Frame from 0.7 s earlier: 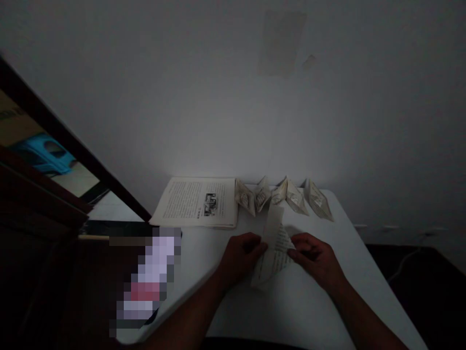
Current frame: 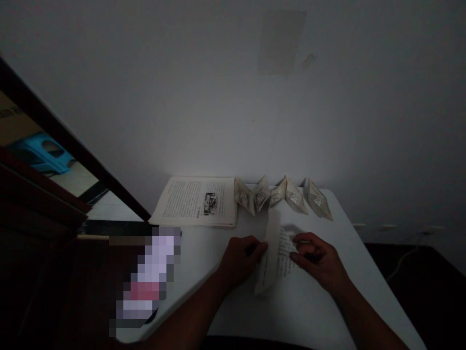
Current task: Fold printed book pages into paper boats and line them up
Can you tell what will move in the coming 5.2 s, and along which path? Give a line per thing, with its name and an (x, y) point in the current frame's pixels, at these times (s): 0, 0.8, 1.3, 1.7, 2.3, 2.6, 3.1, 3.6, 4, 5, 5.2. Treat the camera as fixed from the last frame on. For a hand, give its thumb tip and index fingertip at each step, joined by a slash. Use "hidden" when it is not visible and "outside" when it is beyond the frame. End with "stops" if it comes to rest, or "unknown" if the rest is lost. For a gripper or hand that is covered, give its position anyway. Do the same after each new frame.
folded printed book page: (275, 253) (283, 240) (276, 246) (275, 238) stops
left hand: (265, 245)/(262, 258) (259, 267)/(270, 254) (267, 271)/(264, 269) (264, 265)/(263, 267) (264, 259)/(262, 257) (263, 259)/(261, 253) (260, 261)/(266, 255) (255, 261)/(268, 256) (251, 256)/(268, 254) stops
right hand: (292, 255)/(295, 244) (297, 238)/(302, 240) (285, 252)/(287, 251) (271, 254)/(269, 259) (273, 255)/(269, 258) (269, 259)/(269, 255) (269, 259)/(268, 254) (270, 259)/(269, 255) (266, 258)/(269, 255) (270, 260)/(269, 257) (265, 260)/(270, 255)

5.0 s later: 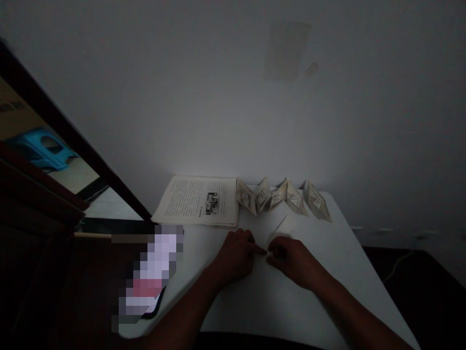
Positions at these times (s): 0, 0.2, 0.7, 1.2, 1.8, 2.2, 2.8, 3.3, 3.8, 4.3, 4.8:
folded printed book page: (277, 234) (277, 233) (277, 231) (278, 230) (279, 230) (280, 230) (276, 232) (269, 250) (268, 261) stops
left hand: (251, 255)/(267, 252) (252, 255)/(268, 252) (250, 256)/(268, 253) (251, 256)/(268, 254) (251, 256)/(268, 254) (252, 255)/(268, 253) (253, 254)/(262, 250) (258, 245)/(259, 235) (271, 241)/(266, 234) (274, 230)/(273, 232) (273, 231)/(270, 234)
right hand: (271, 259)/(270, 255) (266, 259)/(271, 254) (271, 258)/(273, 254) (272, 258)/(274, 253) (270, 260)/(272, 254) (268, 259)/(271, 253) (276, 263)/(269, 260) (286, 226)/(283, 228) (277, 226)/(275, 227) (283, 230)/(276, 227) (280, 232)/(274, 231)

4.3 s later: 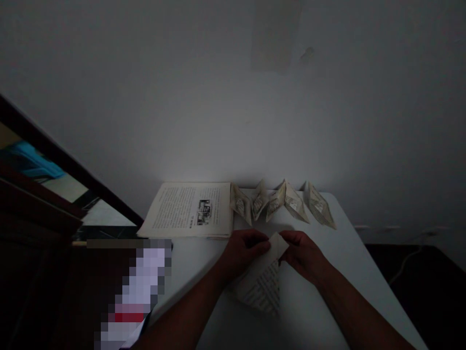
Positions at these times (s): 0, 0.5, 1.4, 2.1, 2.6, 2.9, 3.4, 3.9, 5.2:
folded printed book page: (262, 279) (262, 281) (259, 280) (260, 286) (259, 289) (258, 288) (258, 286) (257, 281) (276, 271)
left hand: (270, 245)/(269, 246) (269, 246)/(266, 249) (268, 246)/(266, 249) (270, 247)/(270, 253) (270, 248)/(272, 254) (269, 248)/(271, 255) (268, 246)/(270, 252) (266, 242)/(267, 248) (265, 240)/(269, 236)
right hand: (280, 246)/(273, 241) (277, 248)/(270, 246) (273, 248)/(273, 252) (271, 247)/(272, 248) (271, 245)/(270, 247) (271, 247)/(271, 246) (271, 248)/(271, 247) (269, 250)/(270, 251) (277, 240)/(277, 238)

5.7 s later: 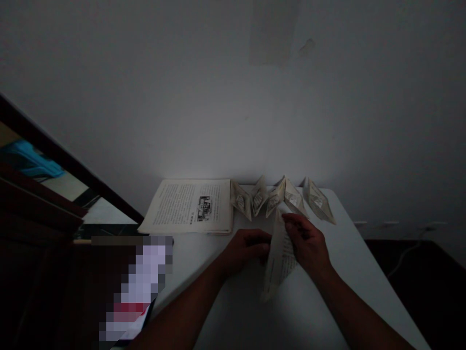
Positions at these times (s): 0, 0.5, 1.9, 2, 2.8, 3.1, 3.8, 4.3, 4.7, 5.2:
folded printed book page: (280, 253) (278, 254) (275, 253) (274, 253) (270, 252) (266, 246) (268, 238) (269, 238) (280, 237) (282, 245)
left hand: (271, 248)/(277, 246) (275, 250)/(276, 245) (263, 251)/(271, 234) (262, 250)/(272, 235) (272, 254)/(272, 243) (264, 241)/(263, 239) (252, 245)/(258, 229) (260, 245)/(264, 221) (272, 254)/(265, 216) (267, 246)/(265, 226)
right hand: (287, 224)/(283, 218) (285, 226)/(281, 220) (284, 226)/(279, 222) (284, 226)/(280, 222) (279, 235)/(273, 230) (271, 247)/(275, 221) (276, 235)/(279, 235) (278, 235)/(282, 230) (284, 232)/(286, 224) (278, 252)/(274, 254)

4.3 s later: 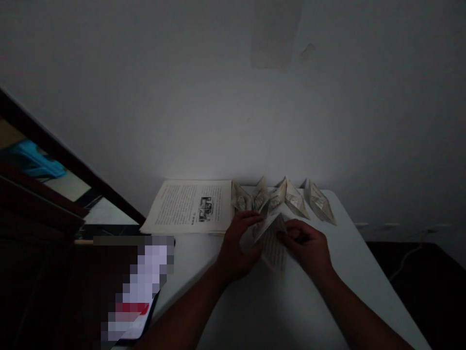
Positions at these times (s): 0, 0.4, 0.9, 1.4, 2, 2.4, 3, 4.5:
folded printed book page: (271, 238) (282, 238) (283, 245) (284, 256) (261, 225) (263, 226) (263, 227) (265, 216)
left hand: (261, 246)/(265, 222) (273, 254)/(266, 216) (269, 246)/(266, 227) (271, 243)/(270, 235) (247, 218)/(246, 218) (251, 221)/(249, 221) (253, 222)/(247, 229) (254, 233)/(246, 207)
right hand: (279, 236)/(283, 231) (285, 232)/(287, 225) (280, 253)/(275, 255) (281, 256)/(275, 277) (283, 254)/(281, 233) (286, 232)/(285, 232) (285, 230)/(287, 224) (280, 230)/(282, 230)

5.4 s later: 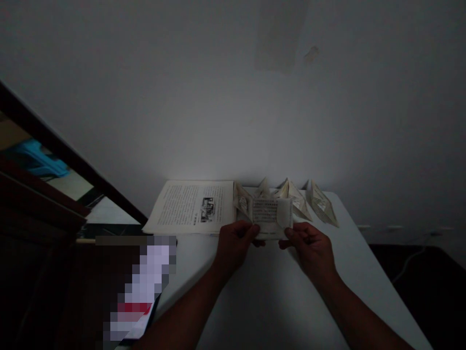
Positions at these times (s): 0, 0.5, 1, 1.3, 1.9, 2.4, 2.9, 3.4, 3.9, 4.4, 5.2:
folded printed book page: (271, 219) (266, 224) (265, 232) (269, 241) (269, 256) (272, 265) (270, 267) (274, 250) (276, 244) (277, 239) (278, 258)
left hand: (260, 227)/(261, 234) (257, 224)/(253, 236) (252, 221)/(252, 233) (257, 225)/(258, 229) (265, 237)/(267, 245) (268, 243)/(263, 254) (269, 242)/(260, 257) (270, 249)/(268, 258) (270, 247)/(270, 254) (263, 239)/(263, 242) (261, 257)/(259, 242)
right hand: (288, 232)/(291, 232) (284, 234)/(287, 235) (283, 239)/(284, 239) (286, 241)/(288, 242) (284, 247)/(283, 247) (284, 247)/(283, 248) (282, 248)/(281, 249) (288, 239)/(287, 240) (291, 237)/(290, 239) (294, 234)/(294, 234) (295, 252)/(298, 247)

